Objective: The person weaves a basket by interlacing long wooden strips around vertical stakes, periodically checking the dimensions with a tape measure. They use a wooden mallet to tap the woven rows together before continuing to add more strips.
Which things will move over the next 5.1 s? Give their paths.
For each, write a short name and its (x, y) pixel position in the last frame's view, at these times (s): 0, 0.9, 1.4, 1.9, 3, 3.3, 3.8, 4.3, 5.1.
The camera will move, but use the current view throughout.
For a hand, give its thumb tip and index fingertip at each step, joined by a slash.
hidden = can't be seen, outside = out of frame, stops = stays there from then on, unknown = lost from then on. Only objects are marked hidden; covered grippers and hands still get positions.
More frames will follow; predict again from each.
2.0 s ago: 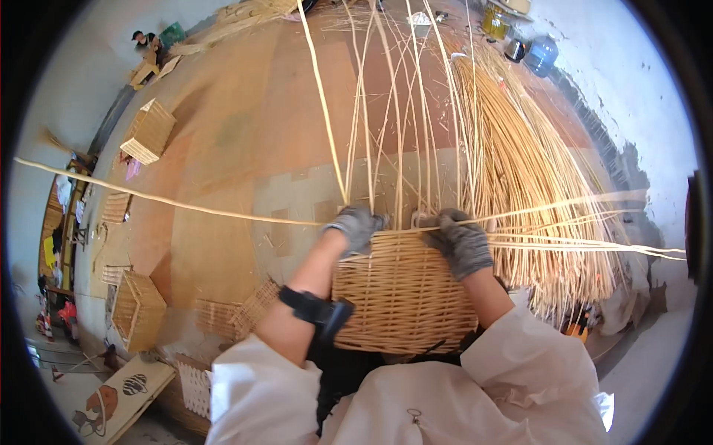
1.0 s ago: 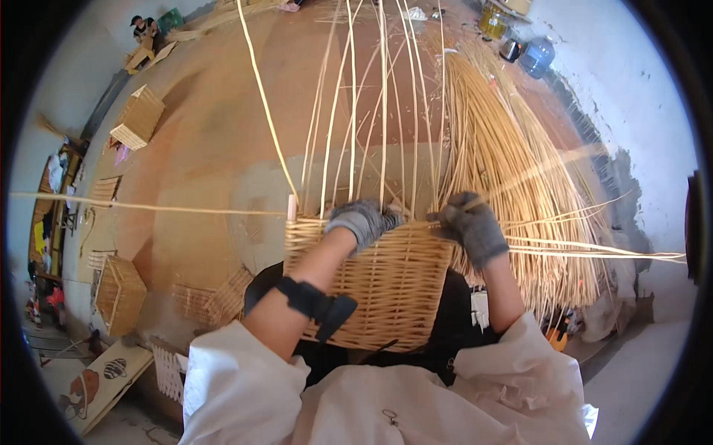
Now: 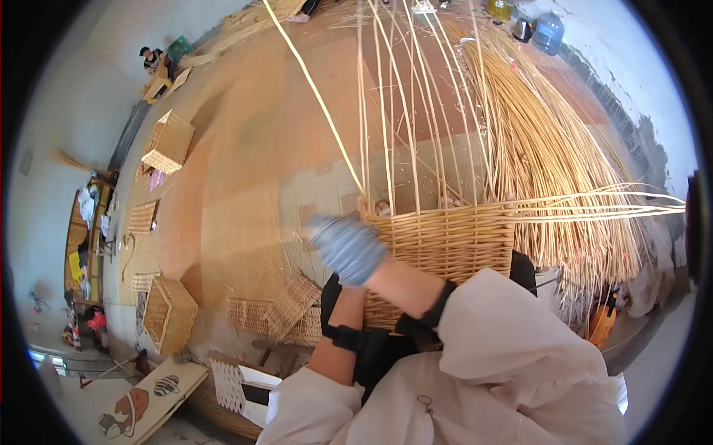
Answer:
woven wicker basket with loose strip ends: (440, 250) (439, 274) (431, 267) (431, 263) (434, 282) (419, 293) (430, 266) (428, 274) (433, 269)
left hand: (360, 227)/(352, 214) (446, 234)/(427, 201) (508, 234)/(488, 197) (509, 209)/(498, 193) (385, 226)/(380, 218) (358, 218)/(366, 224) (372, 199)/(377, 200) (384, 228)/(373, 214) (400, 202)/(385, 207)
right hand: (345, 236)/(342, 219) (468, 178)/(466, 171) (526, 156)/(518, 152) (512, 202)/(496, 183) (321, 212)/(333, 210) (277, 201)/(275, 202) (412, 120)/(409, 123) (429, 157)/(421, 160) (457, 148)/(454, 137)

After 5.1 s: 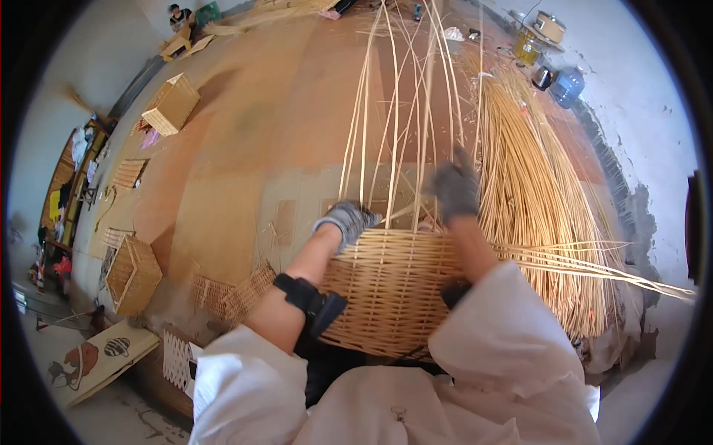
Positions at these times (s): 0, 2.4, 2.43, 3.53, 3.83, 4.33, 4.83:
woven wicker basket with loose strip ends: (396, 289) (390, 313) (389, 312) (397, 312) (401, 312) stops
left hand: (378, 218)/(362, 219) (341, 281)/(346, 255) (348, 293)/(342, 262) (388, 264)/(366, 226) (388, 264)/(377, 248) (388, 280)/(380, 259) (395, 263)/(380, 232)
right hand: (445, 178)/(445, 167) (426, 265)/(440, 245) (423, 269)/(437, 247) (461, 253)/(463, 245) (439, 219)/(430, 216) (398, 182)/(394, 158) (359, 233)/(377, 231)

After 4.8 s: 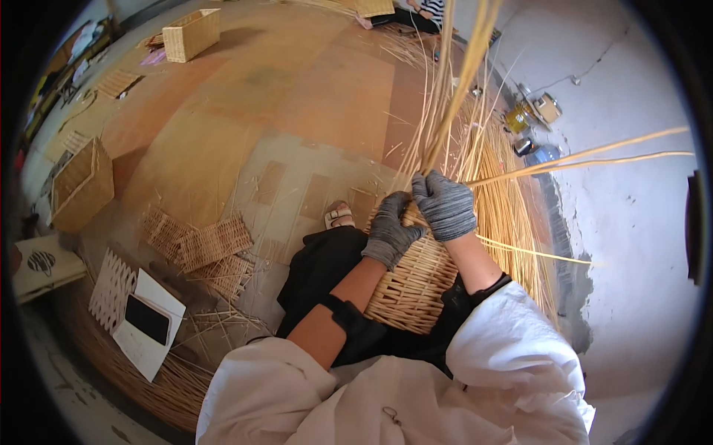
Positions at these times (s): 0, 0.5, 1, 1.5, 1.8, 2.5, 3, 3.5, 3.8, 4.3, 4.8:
woven wicker basket with loose strip ends: (414, 278) (417, 276) (414, 288) (411, 275) (414, 276) (411, 274) (427, 276) (412, 273) (423, 275) (423, 263) (408, 270)
left hand: (425, 224)/(414, 197) (418, 215)/(408, 193) (419, 226)/(414, 207) (422, 216)/(412, 197) (412, 213)/(404, 198) (425, 221)/(419, 202) (447, 192)/(438, 192) (448, 247)/(429, 227) (456, 230)/(457, 216) (498, 256)/(492, 241) (476, 234)/(478, 232)
right hand: (417, 184)/(429, 188) (403, 174)/(425, 184) (415, 200)/(423, 201) (484, 221)/(485, 226) (440, 159)/(437, 139) (486, 221)/(486, 219) (498, 228)/(495, 224) (485, 231)/(483, 229) (483, 247)/(477, 247) (498, 223)/(491, 211) (460, 230)/(451, 224)

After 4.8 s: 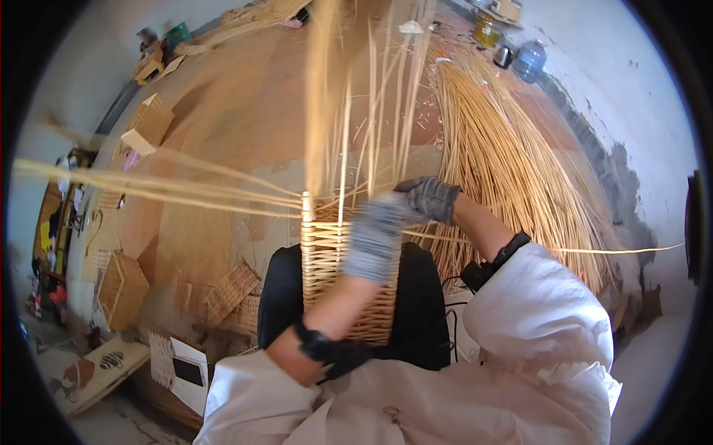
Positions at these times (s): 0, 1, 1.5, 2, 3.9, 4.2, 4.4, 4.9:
woven wicker basket with loose strip ends: (345, 278) (365, 281) (353, 286) (355, 278) (369, 256) (355, 277) stops
left hand: (402, 212)/(407, 208) (357, 244)/(353, 223) (332, 238)/(328, 205) (325, 239)/(318, 209) (324, 225)/(315, 221) (315, 216)/(312, 211) (324, 206)/(322, 201) (330, 202)/(324, 199)
right hand: (391, 211)/(388, 205) (408, 218)/(418, 219) (321, 200)/(341, 202) (406, 194)/(402, 196) (256, 236)/(262, 230) (393, 203)/(387, 201) (408, 205)/(406, 199) (375, 149)/(374, 140)

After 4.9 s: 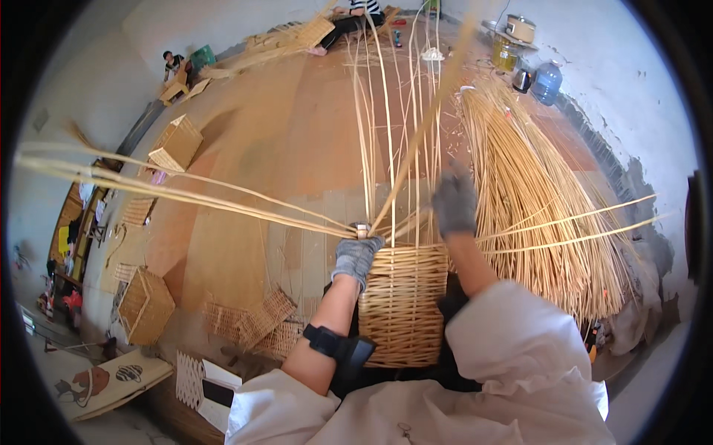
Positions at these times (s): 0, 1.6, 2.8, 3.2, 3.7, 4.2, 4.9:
left hand: (377, 233)/(370, 229) (428, 237)/(411, 239) (380, 261)/(361, 237) (382, 263)/(365, 240) (377, 264)/(365, 248) (372, 260)/(359, 243) (384, 267)/(378, 244)
right hand: (424, 184)/(423, 175) (469, 218)/(472, 220) (425, 230)/(417, 224) (402, 231)/(404, 227) (436, 202)/(438, 193) (474, 251)/(459, 237) (441, 227)/(439, 230)

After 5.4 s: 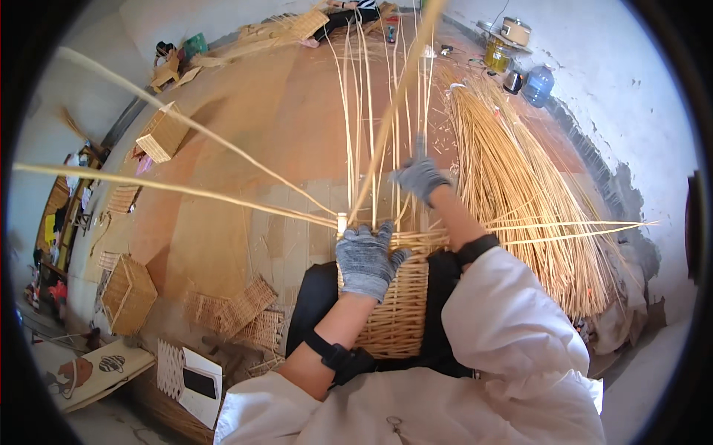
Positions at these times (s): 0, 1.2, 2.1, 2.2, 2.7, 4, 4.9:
woven wicker basket with loose strip ends: (388, 300) (375, 301) (365, 274) (370, 276) (385, 288) (384, 284) (379, 289)
tape measure: hidden hidden hidden hidden (514, 376) (432, 273) (438, 308)
left hand: (405, 253)/(384, 224) (361, 222)/(358, 231) (328, 257)/(318, 250) (332, 259)/(325, 249) (359, 260)/(340, 247) (362, 270)/(349, 258) (312, 282)/(311, 277)
right hand: (396, 186)/(400, 158) (386, 212)/(412, 226) (435, 381)/(440, 380) (424, 376)/(428, 374) (520, 366)/(517, 365) (421, 267)/(423, 259) (426, 310)/(428, 298)

